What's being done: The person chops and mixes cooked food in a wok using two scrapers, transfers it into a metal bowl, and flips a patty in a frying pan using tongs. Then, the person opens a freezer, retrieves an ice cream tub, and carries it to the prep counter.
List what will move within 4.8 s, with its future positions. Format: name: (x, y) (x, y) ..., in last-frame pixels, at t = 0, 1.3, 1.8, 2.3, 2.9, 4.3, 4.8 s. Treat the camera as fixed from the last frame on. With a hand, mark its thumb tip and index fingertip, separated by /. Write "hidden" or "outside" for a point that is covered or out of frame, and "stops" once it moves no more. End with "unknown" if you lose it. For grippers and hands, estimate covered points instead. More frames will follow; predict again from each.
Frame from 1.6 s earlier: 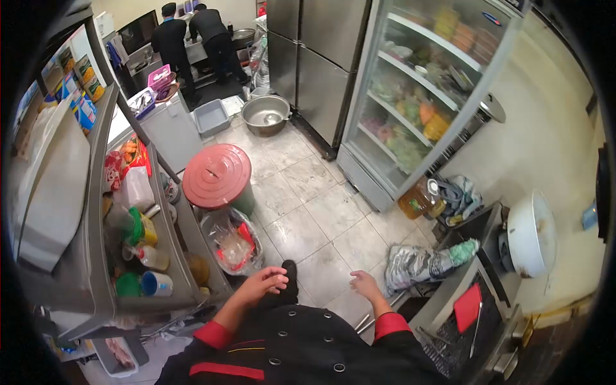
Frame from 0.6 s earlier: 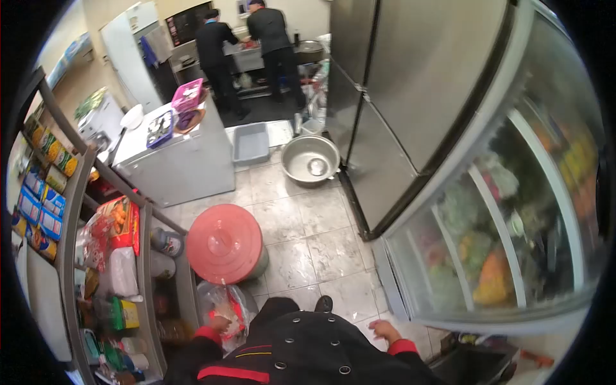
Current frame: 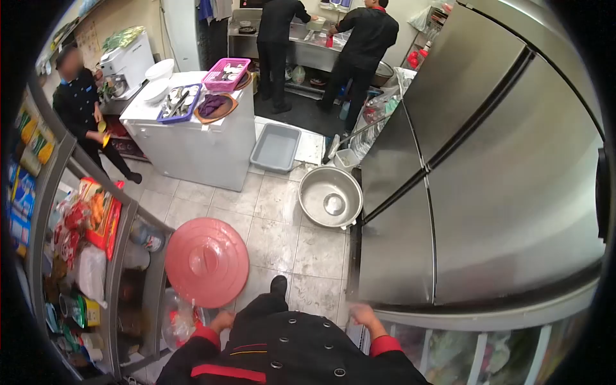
stainless steel freezer door: (390, 166) (390, 166) (393, 160) (389, 158) (389, 160) (367, 141) (364, 151)
left hand: (237, 315)/(233, 315) (259, 192)/(257, 193) (283, 126)/(283, 126) (334, 127)/(336, 130) (343, 138)/(345, 137) (370, 126)/(373, 112) (366, 129)/(363, 117)
right hand: (352, 308)/(349, 305) (411, 177)/(414, 188) (415, 169)/(418, 179) (401, 164)/(402, 173) (388, 163)/(396, 169) (373, 177)/(377, 178) (386, 174)/(388, 175)

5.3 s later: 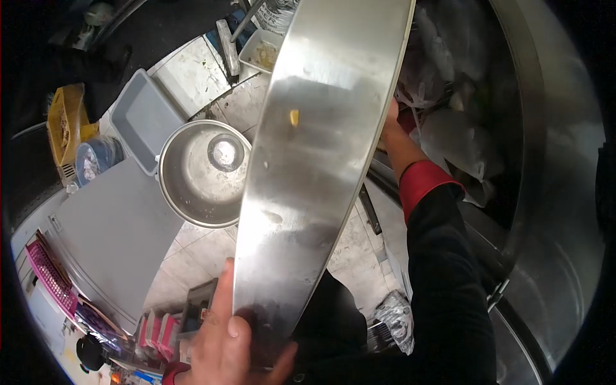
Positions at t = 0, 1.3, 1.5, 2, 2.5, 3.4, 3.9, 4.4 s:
stainless steel freezer door: (316, 164) (284, 196) (259, 180) (260, 160) (243, 168) (270, 167) (283, 152) (282, 158)
red ice cream tub with white and purple lid: hidden (379, 98) (386, 87) (387, 85) (383, 89) (387, 96) (386, 98) (380, 92)
left hand: (289, 349)/(229, 303) (288, 349)/(224, 308) (282, 350)/(199, 310) (277, 354)/(188, 313) (273, 344)/(184, 312) (292, 348)/(200, 318) (312, 344)/(212, 322) (302, 346)/(202, 319)
right hand: (369, 90)/(373, 85) (375, 109)/(383, 88) (364, 78)/(370, 64) (369, 79)/(369, 79) (380, 85)/(385, 74) (401, 120)/(406, 123) (402, 119)/(408, 121) (396, 113)/(391, 113)

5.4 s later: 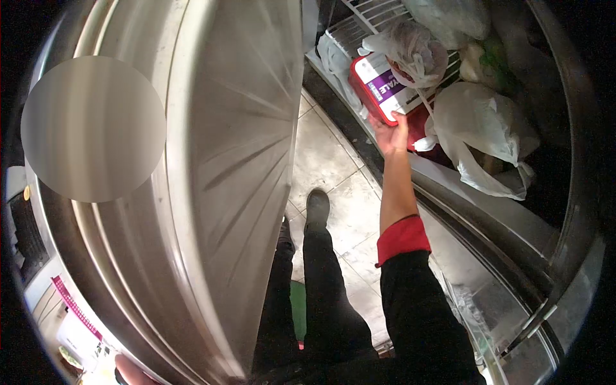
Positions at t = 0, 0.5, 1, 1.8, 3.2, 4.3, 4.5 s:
stainless steel freezer door: (197, 188) (322, 316) outside (401, 365) hidden hidden hidden
red ice cream tub with white and purple lid: (383, 87) (359, 198) (376, 376) outside outside outside outside
left hand: outside/(122, 361) outside/(124, 370) (262, 382)/(270, 332) (384, 339)/(389, 332) (409, 379)/(409, 376) outside outside
right hand: (395, 110)/(387, 104) (371, 257)/(366, 227) outside outside outside outside outside

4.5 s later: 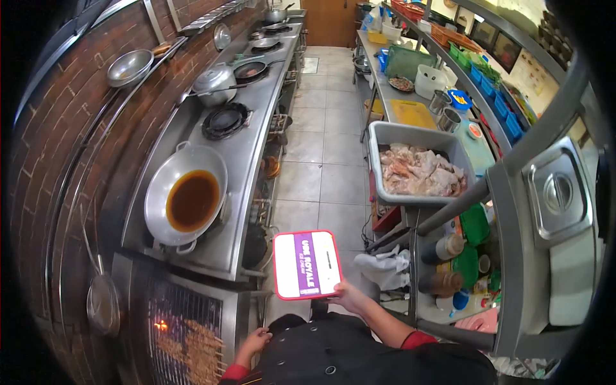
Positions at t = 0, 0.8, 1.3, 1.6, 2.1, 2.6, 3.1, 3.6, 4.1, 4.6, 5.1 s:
red ice cream tub with white and purple lid: (307, 265) (337, 103) (340, 66) (331, 54) (329, 45) (299, 39) (280, 47) stops
left hand: (271, 333)/(268, 328) (283, 128)/(282, 128) (298, 125)/(296, 128) (301, 95)/(299, 98) (310, 46)/(312, 51) (300, 40)/(299, 43) (286, 48)/(286, 51) (294, 46)/(294, 51) (332, 45)/(334, 48) (343, 38)/(346, 45) (353, 26)/(357, 31)
right hand: (334, 285)/(328, 274) (356, 115)/(346, 121) (355, 70)/(348, 77) (343, 56)/(339, 63) (340, 45)/(337, 50) (311, 35)/(307, 40) (291, 38)/(290, 46) (320, 48)/(317, 52) (307, 23)/(306, 26) (320, 18)/(320, 21) (324, 17)/(326, 20)

